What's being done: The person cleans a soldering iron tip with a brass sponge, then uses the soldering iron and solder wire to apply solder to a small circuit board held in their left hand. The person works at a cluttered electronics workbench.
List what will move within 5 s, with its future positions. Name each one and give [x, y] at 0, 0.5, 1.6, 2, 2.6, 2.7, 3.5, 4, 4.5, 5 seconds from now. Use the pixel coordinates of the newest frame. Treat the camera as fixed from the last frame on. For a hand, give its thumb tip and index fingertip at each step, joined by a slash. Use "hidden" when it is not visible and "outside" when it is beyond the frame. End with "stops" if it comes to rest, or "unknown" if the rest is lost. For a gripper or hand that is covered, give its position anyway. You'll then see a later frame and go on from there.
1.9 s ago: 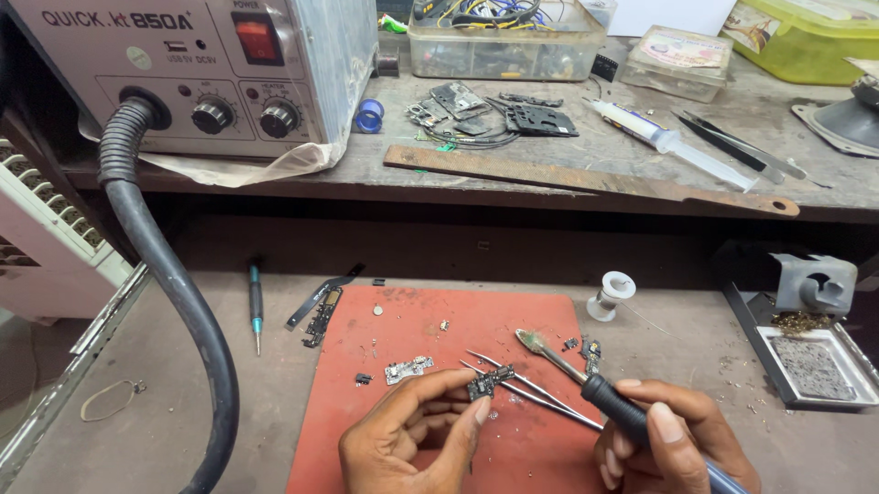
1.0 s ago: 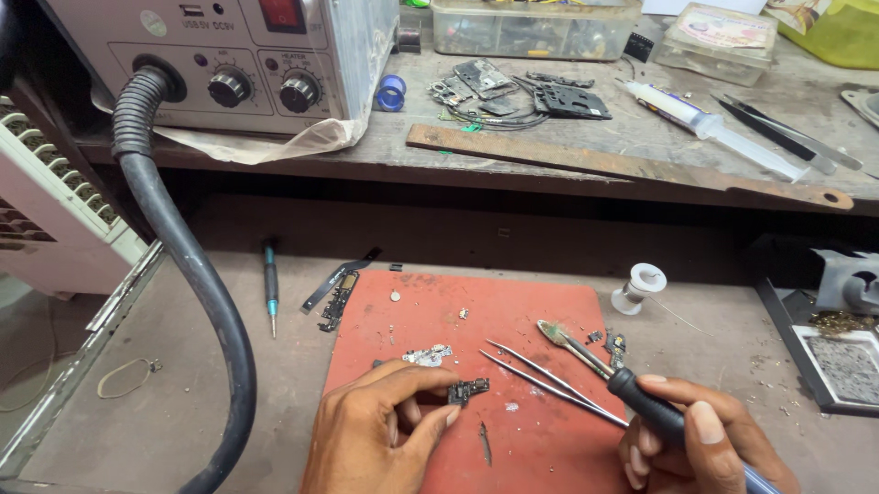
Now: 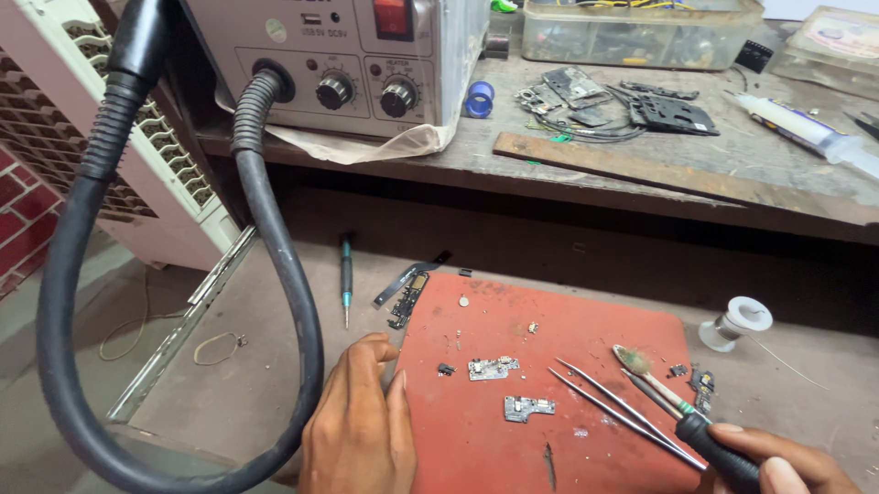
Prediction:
soldering iron with blue and black handle: [717, 451] [707, 445] [691, 440] [687, 432] [736, 422] [738, 419] [722, 432] stops
long black circuit board with gold patch: [408, 298] [408, 298] [408, 298] [407, 289] [576, 359] [591, 365] [626, 431] [628, 430] [641, 433] [641, 434]
left hand: [398, 379]/[384, 351] [408, 364]/[402, 323] [383, 357]/[392, 304] [382, 347]/[386, 297] [531, 387]/[514, 329] [552, 388]/[532, 332] [593, 428]/[604, 362] [596, 423]/[604, 373] outside/[615, 346] outside/[614, 342]
right hand: [777, 458]/[737, 434] [752, 450]/[715, 423] [720, 450]/[702, 424] [717, 447]/[697, 417] [778, 454]/[733, 408] [759, 449]/[732, 409] [674, 472]/[707, 403] [667, 471]/[696, 403] [681, 461]/[702, 407] [693, 457]/[702, 406]

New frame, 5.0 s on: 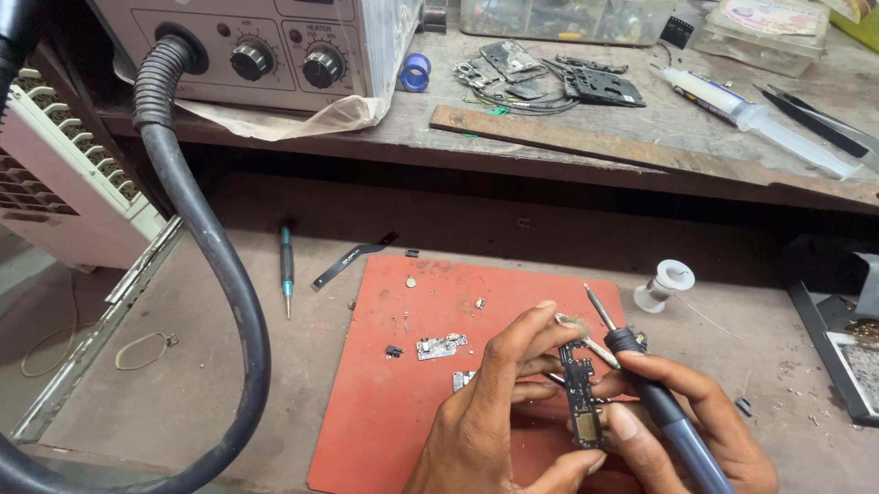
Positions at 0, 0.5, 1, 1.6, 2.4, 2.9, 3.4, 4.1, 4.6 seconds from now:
soldering iron with blue and black handle: [646, 381] [670, 375] [664, 380] [668, 379] [676, 380] [679, 380] [677, 380] stops
long black circuit board with gold patch: [580, 395] [595, 439] [588, 437] [584, 423] [589, 400] [585, 391] [582, 387] [584, 393] [582, 397]
left hand: [598, 460]/[545, 306] [599, 489]/[568, 336] [541, 443]/[563, 365] [526, 415]/[520, 402] [532, 420]/[521, 345] [552, 421]/[557, 375] [546, 409]/[553, 362] [552, 421]/[552, 378] [550, 427]/[552, 385]
right hand: [624, 411]/[632, 363] [651, 395]/[660, 350] [634, 404]/[652, 362] [639, 401]/[654, 361] [644, 393]/[665, 361] [649, 389]/[669, 361] stops

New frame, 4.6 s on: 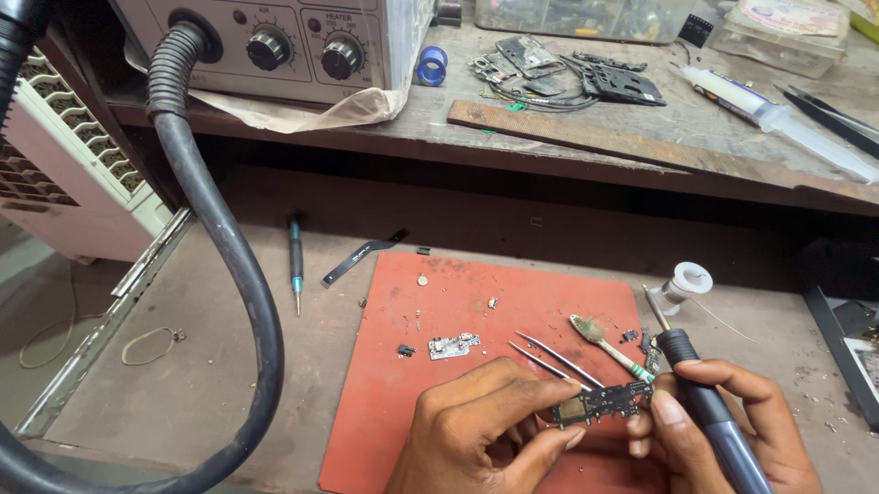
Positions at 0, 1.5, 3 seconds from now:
left hand: [571, 435]/[574, 392] [563, 440]/[567, 407] [534, 423]/[550, 401]

